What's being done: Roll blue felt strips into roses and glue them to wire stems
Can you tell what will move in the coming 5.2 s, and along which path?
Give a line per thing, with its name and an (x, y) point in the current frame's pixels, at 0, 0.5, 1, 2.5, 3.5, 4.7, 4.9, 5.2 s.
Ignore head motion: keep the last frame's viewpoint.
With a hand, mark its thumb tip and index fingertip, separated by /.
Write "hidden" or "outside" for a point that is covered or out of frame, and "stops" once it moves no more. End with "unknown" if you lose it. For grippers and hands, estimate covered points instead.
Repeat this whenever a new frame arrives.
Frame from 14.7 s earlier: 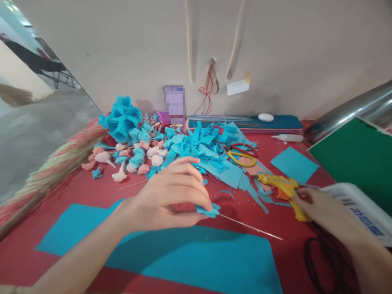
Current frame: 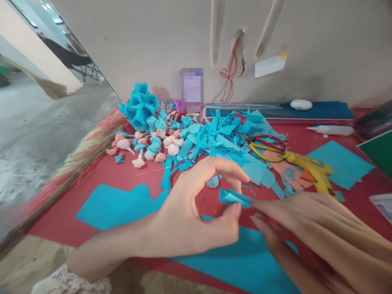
blue rose on a wire stem: (233, 198) (233, 198) (257, 199) (247, 193) (244, 191) (250, 192) (248, 190) (242, 190)
left hand: (233, 206)/(249, 184) (233, 209)/(252, 191) (259, 226)/(276, 209) (271, 215)/(269, 211) (264, 214)/(243, 210) (260, 213)/(251, 209) (258, 208)/(245, 209) (254, 209)/(241, 207)

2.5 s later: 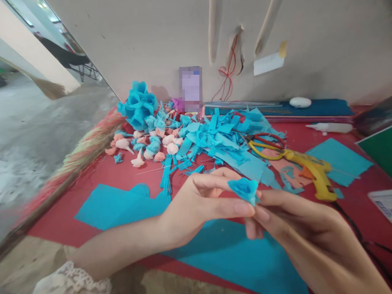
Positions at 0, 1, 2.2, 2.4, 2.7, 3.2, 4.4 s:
blue rose on a wire stem: (246, 190) (243, 188) (249, 190) (247, 188) (241, 187) (241, 186) (237, 187)
left hand: (269, 212)/(267, 208) (262, 212)/(241, 207) (258, 211)/(250, 206) (256, 206)/(244, 207) (252, 206)/(239, 205) (256, 207)/(237, 199) (258, 210)/(246, 195)
right hand: (251, 205)/(253, 235) (275, 213)/(267, 214) (284, 222)/(274, 224) (299, 235)/(282, 230) (280, 196)/(262, 198) (266, 206)/(250, 205) (255, 208)/(244, 215)

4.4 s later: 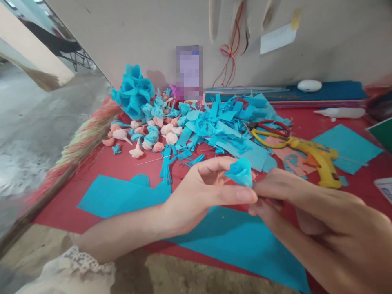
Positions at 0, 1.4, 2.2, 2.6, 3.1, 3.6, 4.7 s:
blue rose on a wire stem: (241, 172) (248, 175) (248, 179) (247, 177) (242, 166) (236, 162) (250, 183)
left hand: (265, 197)/(250, 182) (256, 183)/(249, 167) (257, 189)/(252, 174) (255, 184)/(250, 170) (252, 178)/(245, 164) (248, 173)/(243, 157) (264, 197)/(265, 189)
right hand: (261, 196)/(248, 203) (249, 190)/(257, 218) (249, 194)/(254, 221) (259, 188)/(260, 220) (261, 186)/(258, 193) (269, 191)/(274, 199) (258, 196)/(262, 208)

